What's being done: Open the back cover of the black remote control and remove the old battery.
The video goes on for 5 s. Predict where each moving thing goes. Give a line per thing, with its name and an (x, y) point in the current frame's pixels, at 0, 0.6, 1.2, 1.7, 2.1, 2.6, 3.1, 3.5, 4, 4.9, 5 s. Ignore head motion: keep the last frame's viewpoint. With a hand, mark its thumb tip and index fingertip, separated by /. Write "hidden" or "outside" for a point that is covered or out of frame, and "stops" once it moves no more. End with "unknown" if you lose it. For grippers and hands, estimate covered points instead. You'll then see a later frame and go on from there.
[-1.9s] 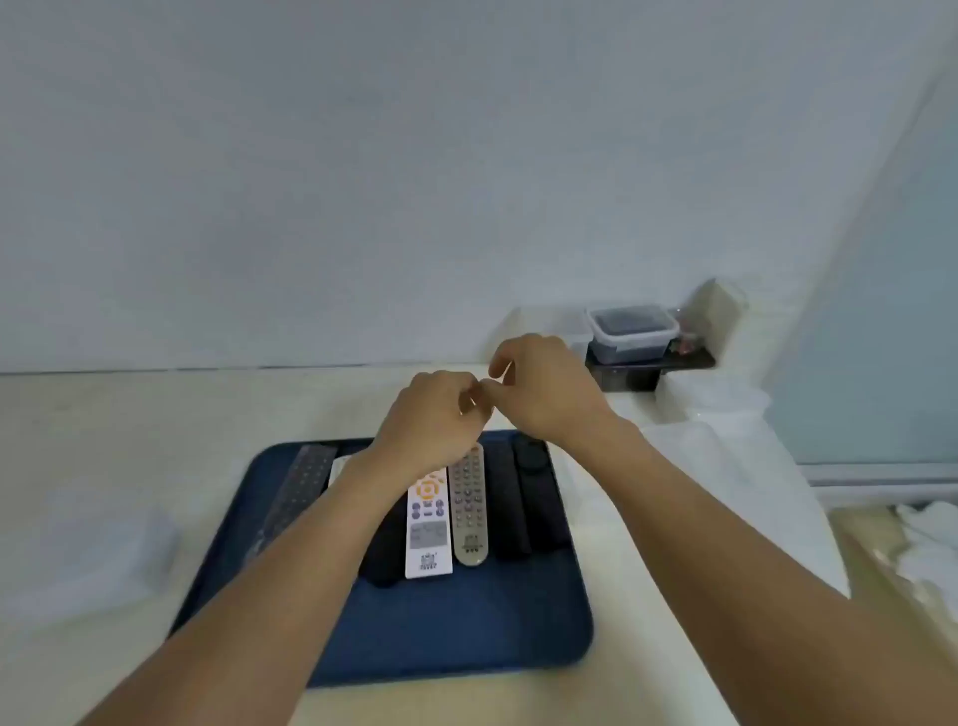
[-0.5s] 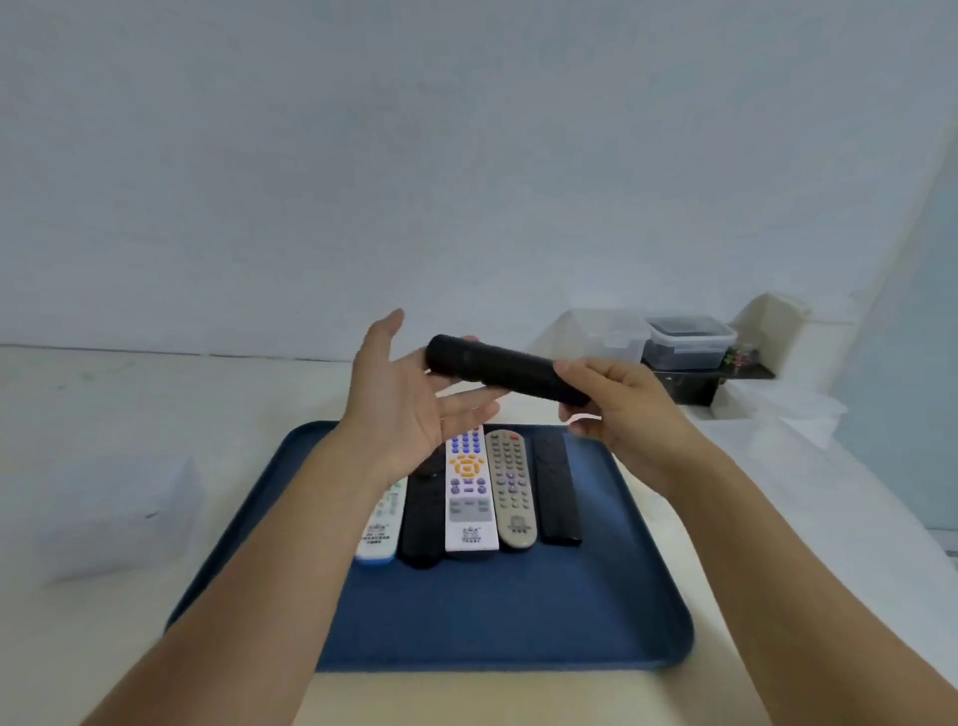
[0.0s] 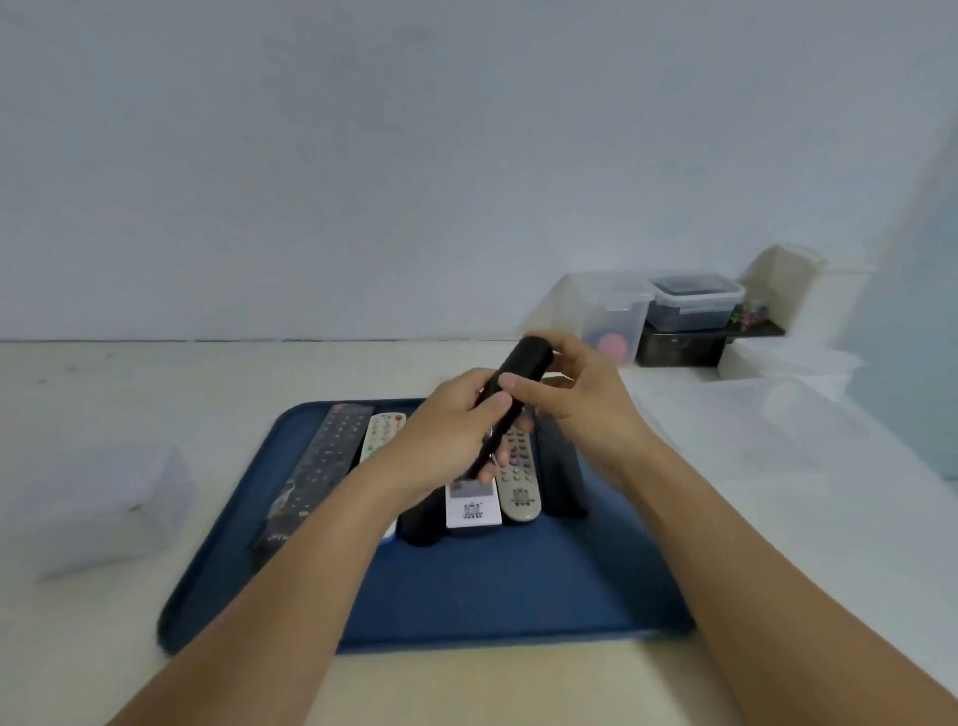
rounded black remote control: (506, 398) (515, 402) (442, 388) (479, 423) (485, 397) (486, 407) (478, 417) (472, 406) (453, 357) stops
black battery cover: hidden hidden (531, 399) (492, 458) stops
copper-colored old battery: hidden hidden (445, 341) (500, 358) (514, 366) (531, 375) (547, 384) hidden hidden hidden hidden
copper-colored old battery: hidden hidden (456, 345) hidden hidden hidden (498, 365) (523, 380) (450, 390) hidden hidden
left hand: (505, 393)/(527, 393) (513, 401)/(530, 399) (438, 361)/(455, 383) (493, 381)/(511, 402) (496, 376)/(500, 410) (500, 385)/(499, 413) (488, 367)/(504, 386) (460, 341)/(502, 379) (441, 353)/(471, 348) (447, 365)/(462, 334) (446, 361)/(461, 331)
right hand: (503, 381)/(523, 343) (508, 388)/(529, 350) (543, 371)/(547, 383) (505, 367)/(521, 354) (506, 360)/(506, 355) (513, 350)/(518, 353) (536, 366)/(540, 346) (520, 345)/(515, 365) (483, 368)/(511, 368) (464, 389)/(452, 382) (465, 388)/(452, 382)

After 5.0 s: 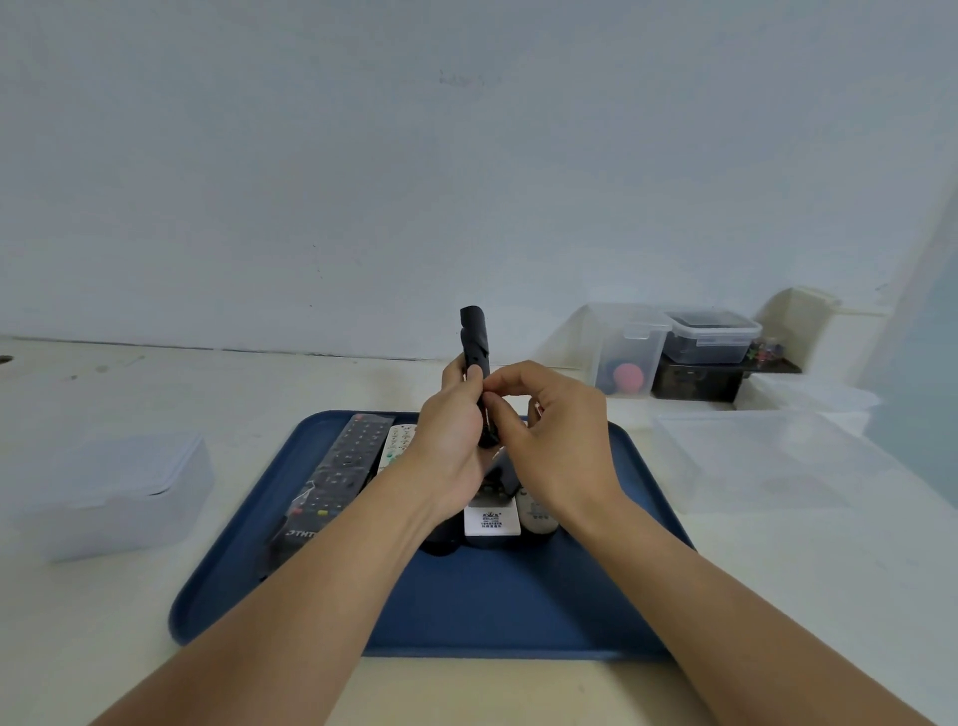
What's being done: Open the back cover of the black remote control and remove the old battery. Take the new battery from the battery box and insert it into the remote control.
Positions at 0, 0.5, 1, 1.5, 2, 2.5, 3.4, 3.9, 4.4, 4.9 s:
rounded black remote control: (477, 367) (484, 365) (480, 377) (512, 355) (691, 395) (660, 395) (641, 390) (625, 382) (245, 306) outside
left hand: (473, 370)/(488, 342) (474, 372)/(499, 355) (474, 375)/(490, 356) (563, 372)/(545, 377) (746, 509)/(682, 433) (720, 509)/(656, 387) (673, 374)/(642, 415) (660, 392)/(634, 406) (276, 329)/(263, 364) (36, 410)/(30, 435)
right hand: (492, 393)/(480, 386) (490, 388)/(485, 381) (506, 404)/(499, 389) (603, 376)/(589, 346) (855, 468)/(850, 457) (838, 436)/(818, 397) (753, 465)/(804, 464) (789, 436)/(786, 436) (331, 425)/(338, 411) (116, 518)/(154, 409)

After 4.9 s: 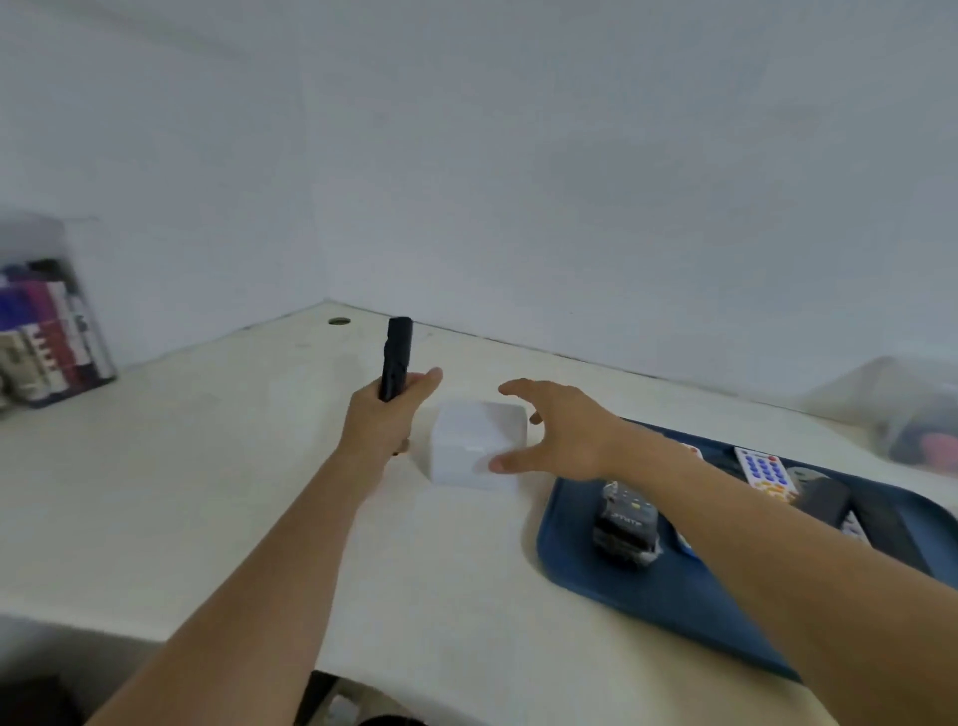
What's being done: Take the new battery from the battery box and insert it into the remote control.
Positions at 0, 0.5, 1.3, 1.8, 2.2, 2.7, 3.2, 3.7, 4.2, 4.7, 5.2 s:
rounded black remote control: (394, 371) (434, 399) (442, 395) (452, 388) (455, 389) (455, 388) (457, 387) (455, 387) (447, 392) (553, 372) (748, 419)
black and gold battery: hidden hidden hidden hidden hidden hidden hidden hidden (521, 397) (665, 415) (783, 437)
black and gold battery: hidden hidden hidden hidden hidden hidden hidden hidden (562, 415) (716, 443) (878, 448)
small translucent battery box: (477, 443) (493, 439) (506, 437) (501, 429) (498, 427) (493, 425) (498, 426) (491, 424) (496, 425) (488, 421) (488, 421)
left hand: (438, 372)/(426, 388) (484, 467)/(468, 423) (485, 478)/(464, 393) (485, 475)/(476, 373) (489, 476)/(478, 380) (485, 473)/(477, 382) (486, 473)/(476, 382) (485, 467)/(474, 377) (486, 461)/(462, 393) (589, 362)/(574, 384) (792, 428)/(791, 423)
right hand: (489, 464)/(499, 386) (490, 461)/(498, 414) (513, 319)/(547, 325) (538, 393)/(530, 393) (556, 426)/(532, 424) (539, 416)/(530, 421) (513, 412)/(511, 409) (481, 422)/(469, 434) (541, 387)/(539, 397) (690, 412)/(676, 414) (866, 412)/(858, 410)

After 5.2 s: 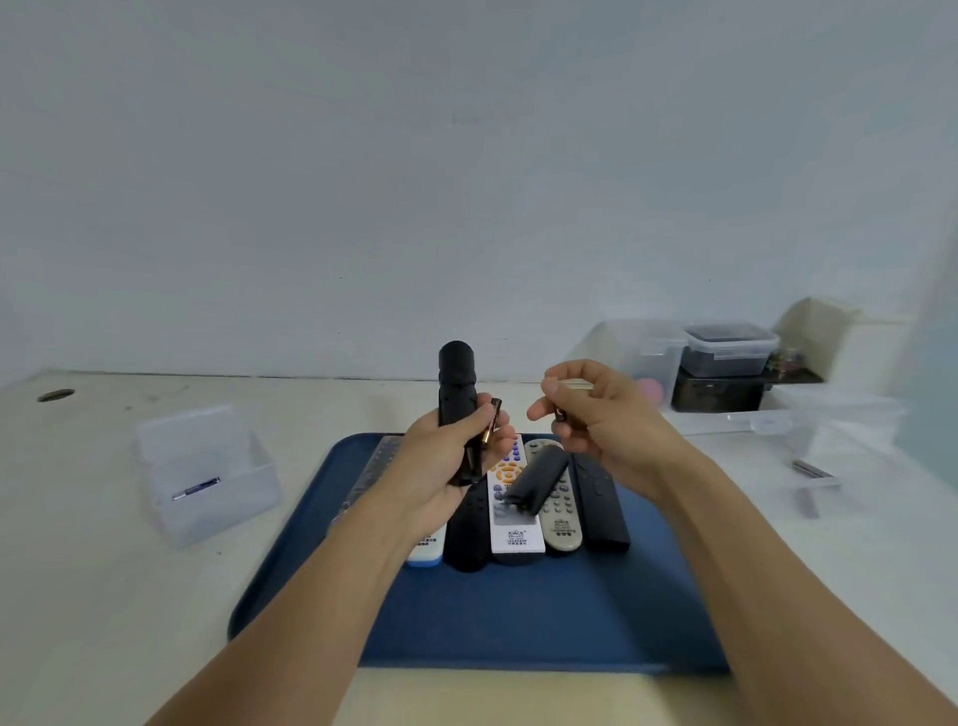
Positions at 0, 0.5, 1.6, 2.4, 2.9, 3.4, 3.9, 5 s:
rounded black remote control: (460, 412) (465, 424) (473, 412) (473, 414) (464, 403) (460, 415) (471, 402) (465, 386)
black and gold battery: (560, 412) (519, 432) (482, 433) (466, 433) (457, 434) (458, 438) (460, 442) hidden
left hand: (494, 411)/(497, 406) (471, 397)/(505, 416) (468, 406)/(502, 409) (455, 394)/(502, 407) (447, 379)/(491, 396) (451, 390)/(491, 410) (482, 399)/(514, 393) (490, 409)/(494, 368)
right hand: (544, 382)/(542, 381) (510, 403)/(522, 420) (494, 429)/(484, 422) (461, 427)/(460, 430) (456, 443)/(459, 418) (451, 445)/(445, 437) (501, 405)/(479, 418) (494, 430)/(502, 405)

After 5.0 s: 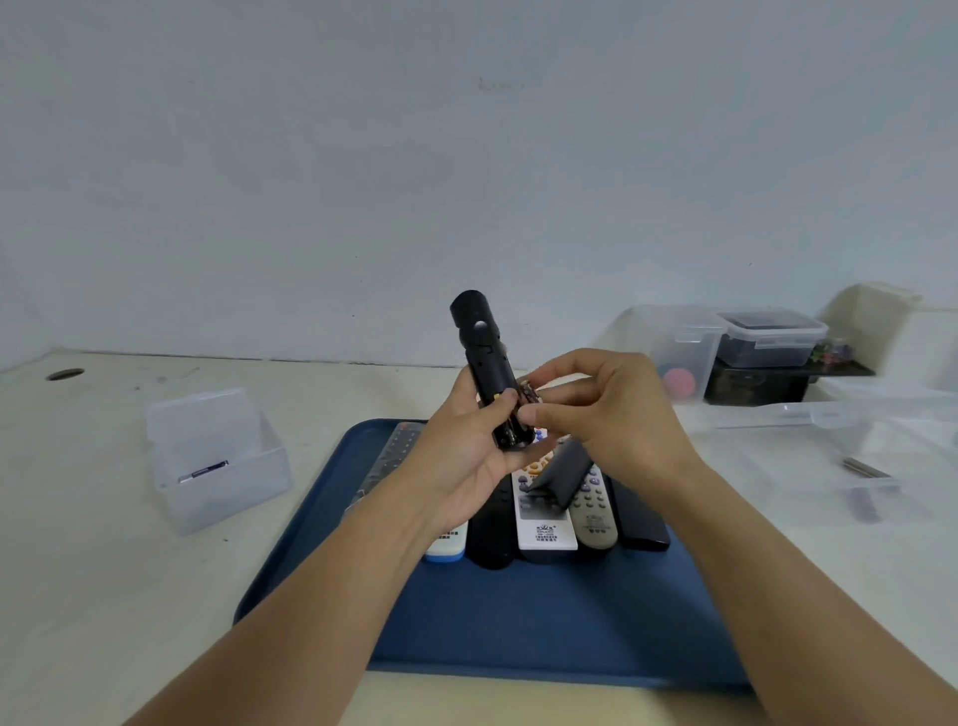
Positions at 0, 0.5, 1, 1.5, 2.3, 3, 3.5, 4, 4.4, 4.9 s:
rounded black remote control: (491, 368) (472, 374) (499, 379) (476, 381) (486, 382) (517, 351) (510, 356) (524, 354) (497, 386) (509, 380)
black battery cover: (561, 473) (561, 473) (561, 473) (561, 473) (571, 459) (539, 398) (536, 408) (567, 398) (566, 414) (575, 406)
black and gold battery: (528, 395) (524, 404) (521, 412) (500, 416) (505, 425) hidden hidden hidden hidden hidden
black and gold battery: hidden hidden (509, 416) (485, 413) (492, 425) hidden hidden hidden hidden hidden
left hand: (518, 394)/(522, 350) (496, 390)/(509, 356) (505, 391)/(538, 377) (503, 408)/(507, 377) (492, 387)/(513, 383) (520, 382)/(528, 353) (518, 384)/(530, 363) (526, 373)/(547, 360) (520, 367)/(539, 376) (525, 370)/(534, 356)
right hand: (523, 416)/(532, 389) (521, 435)/(498, 430) (506, 442)/(523, 402) (593, 463)/(546, 428) (598, 461)/(582, 445) (543, 382)/(519, 376) (524, 377)/(514, 397) (525, 371)/(502, 388) (519, 402)/(507, 409) (543, 380)/(525, 375)

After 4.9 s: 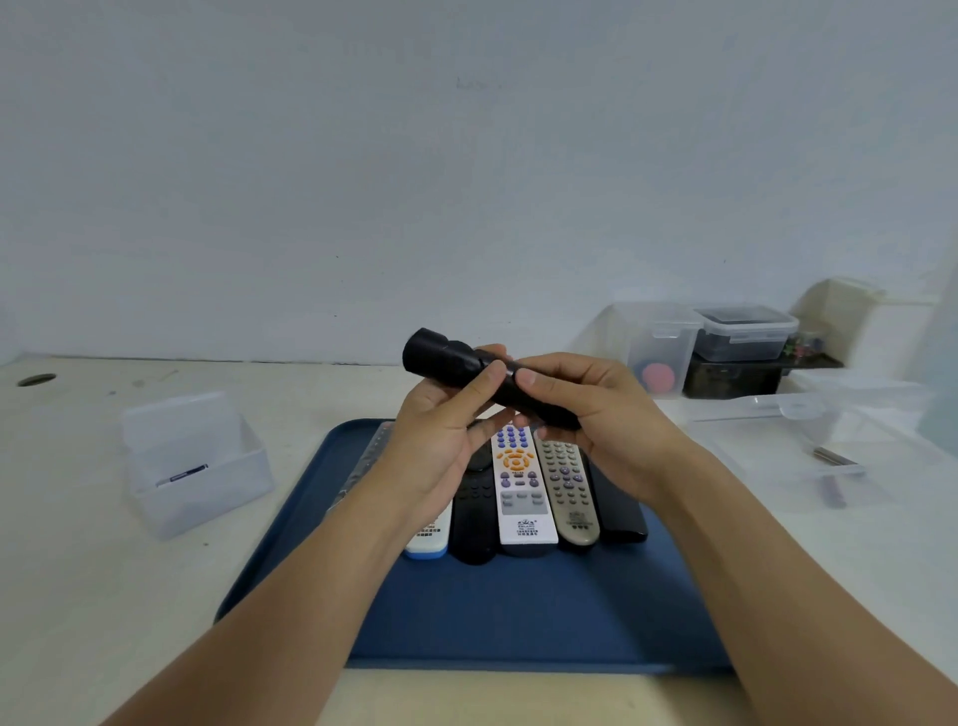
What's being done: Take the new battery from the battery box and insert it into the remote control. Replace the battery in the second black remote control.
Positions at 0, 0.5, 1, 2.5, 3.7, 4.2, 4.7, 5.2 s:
rounded black remote control: (488, 377) (504, 372) (500, 372) (499, 399) (647, 463) (688, 515) stops
black battery cover: (539, 401) (552, 384) (548, 385) hidden hidden hidden hidden hidden
flat black remote control: (617, 504) (617, 504) (617, 504) (617, 504) (617, 504) (639, 508) (627, 446) (562, 413)
left hand: (503, 367)/(512, 353) (492, 368)/(500, 347) (486, 363)/(497, 347) (427, 346)/(455, 342) (597, 529)/(589, 472) (599, 535)/(573, 481) (591, 513)/(571, 477) (513, 404)/(539, 402)
right hand: (521, 377)/(504, 372) (529, 372)/(518, 361) (523, 368)/(521, 375) (493, 378)/(568, 419) (654, 462)/(636, 439) (609, 503)/(627, 483) (605, 412)/(637, 430) (565, 377)/(580, 388)

